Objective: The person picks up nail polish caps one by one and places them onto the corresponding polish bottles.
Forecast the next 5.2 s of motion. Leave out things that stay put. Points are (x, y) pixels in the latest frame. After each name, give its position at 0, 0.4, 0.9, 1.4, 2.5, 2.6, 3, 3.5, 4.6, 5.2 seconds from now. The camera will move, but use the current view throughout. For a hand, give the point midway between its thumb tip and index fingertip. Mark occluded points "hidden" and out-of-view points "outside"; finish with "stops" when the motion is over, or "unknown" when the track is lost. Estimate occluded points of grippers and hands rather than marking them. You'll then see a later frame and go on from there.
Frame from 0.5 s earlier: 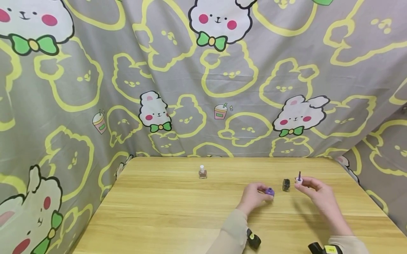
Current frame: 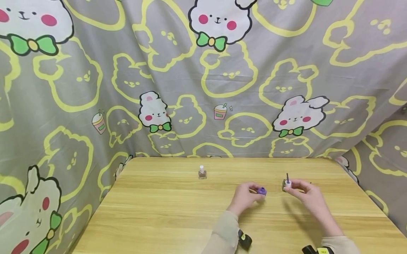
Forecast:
purple nail polish bottle: (262, 191) (258, 187) (256, 185) (258, 186) (260, 189) (261, 189) (265, 191) (266, 193) stops
white cap with purple brush: (288, 183) (284, 184) (281, 185) (285, 186) (282, 188) (282, 187) (280, 189) (278, 191) (272, 185) (273, 188)
left hand: (265, 195) (261, 191) (261, 188) (262, 189) (265, 192) (266, 192) (270, 194) stops
right hand: (288, 186) (284, 186) (282, 187) (283, 186) (280, 189) (279, 190) (278, 191) (276, 194) (278, 182) (276, 188)

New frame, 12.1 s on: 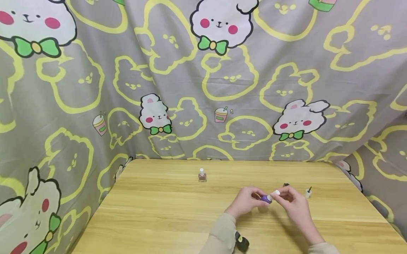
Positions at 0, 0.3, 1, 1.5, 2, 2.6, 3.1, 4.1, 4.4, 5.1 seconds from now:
purple nail polish bottle: (266, 199) (267, 199) (266, 198) (268, 200) (266, 196) (267, 198) (267, 197) (240, 180) (233, 177) (228, 175)
white cap with purple brush: (275, 194) (275, 193) (273, 193) (276, 194) (273, 191) (274, 193) (273, 192) (244, 173) (236, 171) (230, 169)
left hand: (270, 203) (271, 202) (270, 200) (272, 203) (270, 199) (271, 200) (270, 199) (243, 181) (235, 179) (230, 177)
right hand: (276, 195) (277, 192) (277, 192) (278, 193) (278, 188) (277, 192) (277, 191) (303, 182) (318, 181) (327, 186)

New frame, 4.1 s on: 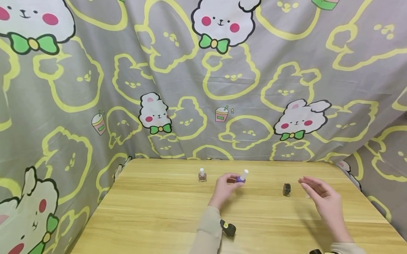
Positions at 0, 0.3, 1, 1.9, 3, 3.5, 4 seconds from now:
purple nail polish bottle: (241, 180) (234, 177) (228, 175) stops
white cap with purple brush: (245, 174) (237, 171) (231, 169) stops
left hand: (244, 181) (236, 179) (231, 177) (230, 177) (227, 178) (229, 187) (238, 193)
right hand: (305, 182) (319, 181) (329, 186) (320, 192) (312, 192) stops

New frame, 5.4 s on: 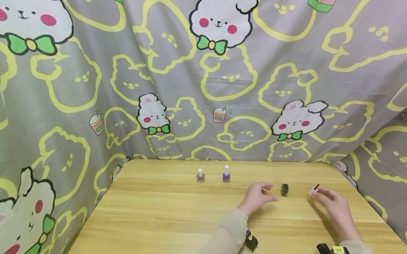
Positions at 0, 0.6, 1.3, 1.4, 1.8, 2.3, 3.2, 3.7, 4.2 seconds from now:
black nail polish bottle: (284, 189) (284, 189) (286, 188) (286, 188) (286, 189) (281, 190) (270, 193) stops
white cap with black brush: (314, 190) (316, 187) (316, 188) (316, 188) (316, 188) (313, 189) (300, 189) (294, 190) (291, 189)
left hand: (278, 194) (287, 191) (292, 192) (291, 192) (290, 193) (284, 193) (272, 197) stops
right hand: (315, 190) (316, 189) (316, 190) (316, 190) (316, 190) (313, 191) (301, 191) (294, 189) (290, 189)

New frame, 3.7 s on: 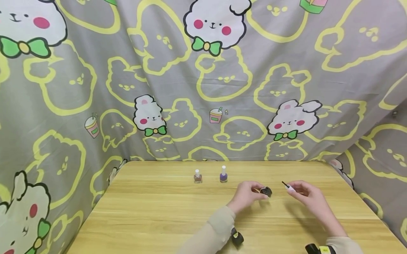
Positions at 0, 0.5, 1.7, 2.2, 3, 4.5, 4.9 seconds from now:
black nail polish bottle: (266, 192) (268, 192) (269, 196) stops
white cap with black brush: (290, 189) (287, 188) (283, 192) (279, 195) (276, 193) stops
left hand: (268, 195) (270, 196) (273, 200) stops
right hand: (290, 188) (286, 188) (281, 194) (277, 198) (278, 191) stops

